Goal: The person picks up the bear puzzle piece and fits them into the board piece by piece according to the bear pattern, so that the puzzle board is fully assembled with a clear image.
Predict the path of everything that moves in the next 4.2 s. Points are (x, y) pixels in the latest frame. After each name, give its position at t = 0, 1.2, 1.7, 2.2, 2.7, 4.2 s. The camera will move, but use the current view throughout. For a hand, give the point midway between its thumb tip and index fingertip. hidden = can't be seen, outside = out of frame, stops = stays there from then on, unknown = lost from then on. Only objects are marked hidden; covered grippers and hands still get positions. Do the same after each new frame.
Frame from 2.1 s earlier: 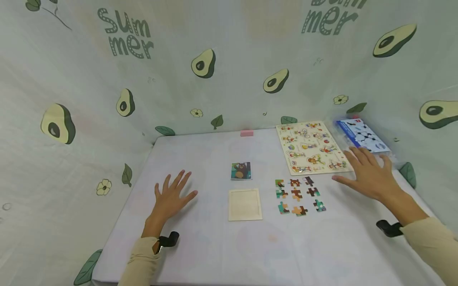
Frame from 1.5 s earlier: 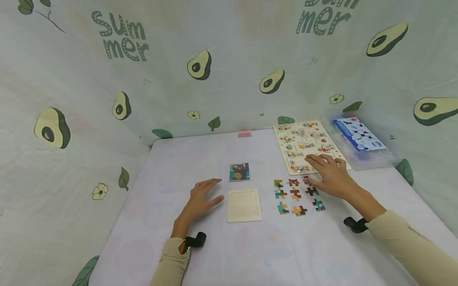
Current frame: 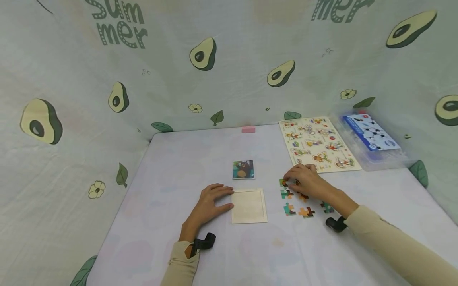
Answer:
green and brown corner puzzle piece: (283, 183) (274, 182) (263, 188) (252, 192) (247, 194) (238, 196)
right hand: (289, 185) (279, 185) (268, 191) (257, 196) (251, 199) (243, 200)

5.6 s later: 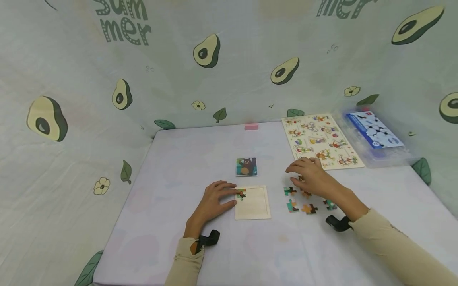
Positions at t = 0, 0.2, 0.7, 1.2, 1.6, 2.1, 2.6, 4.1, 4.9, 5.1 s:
brown bear face puzzle piece: (303, 180) (303, 180) (303, 180) (303, 180) (303, 178) (304, 177) (302, 172) (274, 184) (263, 187) (261, 188)
right hand: (292, 178) (301, 177) (311, 179) (310, 179) (308, 179) (307, 178) (305, 174) (277, 187) (265, 191) (263, 190)

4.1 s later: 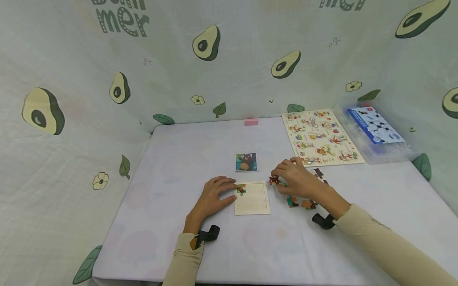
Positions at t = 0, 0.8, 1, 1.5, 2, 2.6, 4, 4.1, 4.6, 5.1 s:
brown bear face puzzle piece: (274, 180) (263, 183) (261, 184) (255, 185) (253, 186) (249, 187) stops
right hand: (277, 183) (265, 186) (263, 186) (258, 188) (256, 189) (251, 190) stops

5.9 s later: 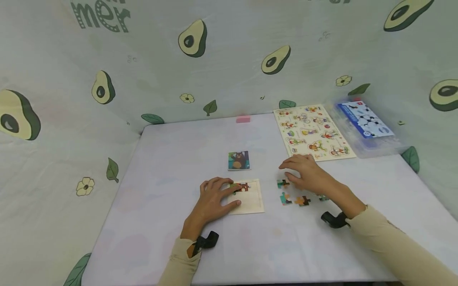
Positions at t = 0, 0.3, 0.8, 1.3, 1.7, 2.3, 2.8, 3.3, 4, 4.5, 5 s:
dark purple corner puzzle piece: (310, 169) (310, 169) (310, 169) (311, 169) (312, 168) (306, 164) (293, 168) (281, 172) (268, 179) (261, 182) (256, 183)
right hand: (285, 174) (307, 169) (318, 170) (316, 170) (317, 168) (313, 166) (298, 169) (285, 175) (272, 180) (264, 183) (258, 185)

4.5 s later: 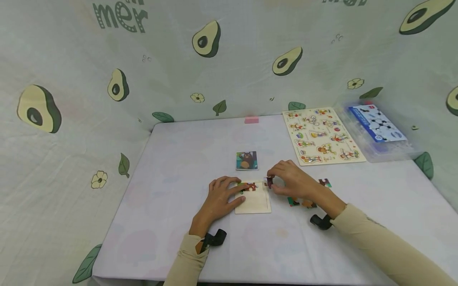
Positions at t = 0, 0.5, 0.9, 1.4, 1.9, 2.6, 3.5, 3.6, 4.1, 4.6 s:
dark purple corner puzzle piece: (269, 182) (264, 183) (262, 185) stops
right hand: (272, 183) (267, 185) (263, 187) (262, 187) (262, 189) (273, 185) (296, 186) (295, 187) (294, 186) (288, 185)

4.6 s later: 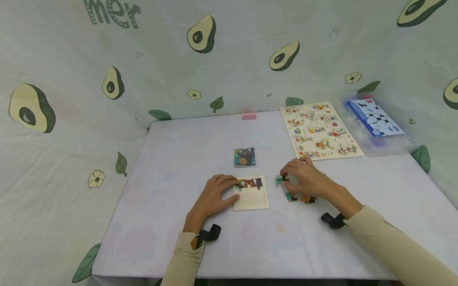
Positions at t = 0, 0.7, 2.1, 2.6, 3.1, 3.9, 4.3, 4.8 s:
teal and brown edge puzzle piece: (281, 180) (270, 182) (247, 189) (244, 190) stops
right hand: (286, 182) (273, 185) (249, 192) (246, 193) (243, 194) (243, 195) (247, 194) (274, 184)

